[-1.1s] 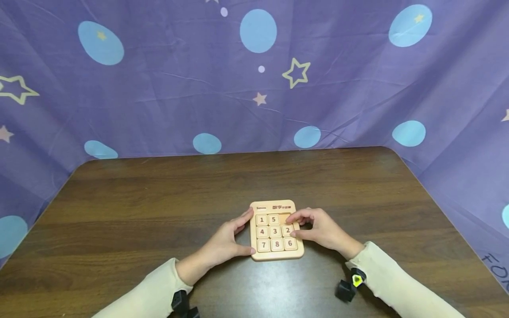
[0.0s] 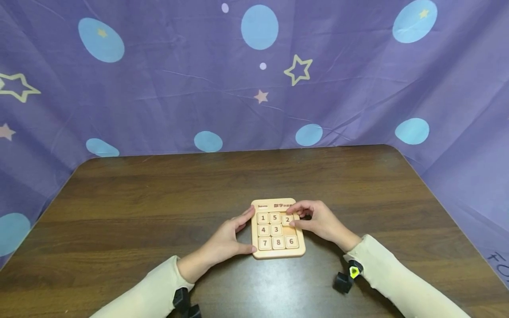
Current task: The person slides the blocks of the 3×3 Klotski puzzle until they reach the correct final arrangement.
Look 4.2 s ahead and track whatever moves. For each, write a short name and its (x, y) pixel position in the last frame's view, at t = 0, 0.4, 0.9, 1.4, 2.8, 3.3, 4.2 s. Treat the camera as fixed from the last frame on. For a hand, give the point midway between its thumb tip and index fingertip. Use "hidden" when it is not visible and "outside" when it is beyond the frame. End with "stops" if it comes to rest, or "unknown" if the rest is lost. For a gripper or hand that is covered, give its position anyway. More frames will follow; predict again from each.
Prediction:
right hand: (283, 219) (283, 218) (284, 216) (284, 216) (268, 228) (266, 229) unknown

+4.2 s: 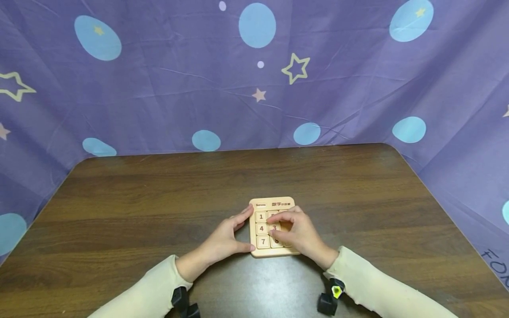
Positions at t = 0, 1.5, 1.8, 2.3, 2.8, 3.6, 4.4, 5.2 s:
wooden tile numbered 5: (273, 214) (273, 214) (273, 214) (273, 214) (273, 214) (273, 217) (274, 227) (275, 229)

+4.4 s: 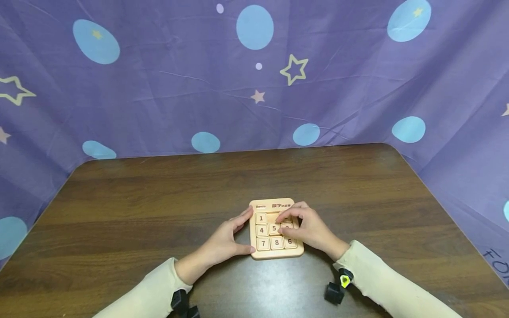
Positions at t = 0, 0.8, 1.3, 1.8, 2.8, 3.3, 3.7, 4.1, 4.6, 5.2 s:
right hand: (272, 227) (273, 225) (281, 216) (284, 215) (285, 215) (283, 216) (281, 216) (280, 216) stops

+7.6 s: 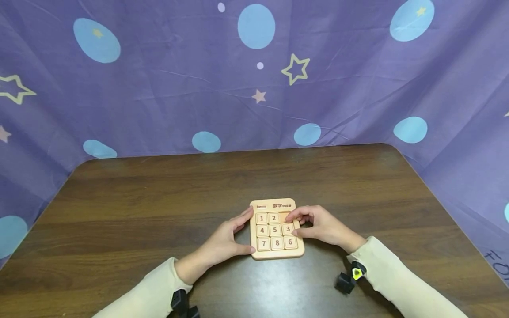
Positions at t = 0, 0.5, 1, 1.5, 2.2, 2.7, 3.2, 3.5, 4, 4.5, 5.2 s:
wooden tile numbered 3: (288, 230) (287, 227) (287, 225) (286, 220) stops
right hand: (284, 228) (283, 225) (282, 223) (282, 219) (281, 216) (282, 218) (284, 231) (285, 237) stops

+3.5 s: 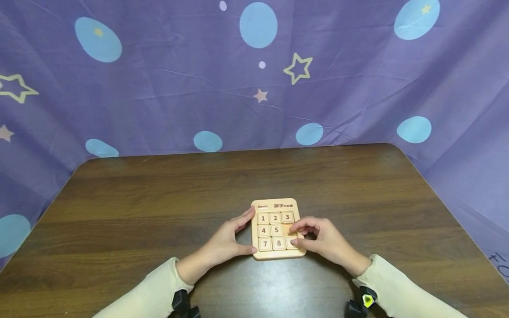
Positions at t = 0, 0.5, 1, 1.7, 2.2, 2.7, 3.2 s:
wooden tile numbered 6: (292, 242) (291, 242) (292, 242) (290, 238) (289, 230) stops
right hand: (287, 237) (286, 242) (286, 242) (286, 238) (285, 230) stops

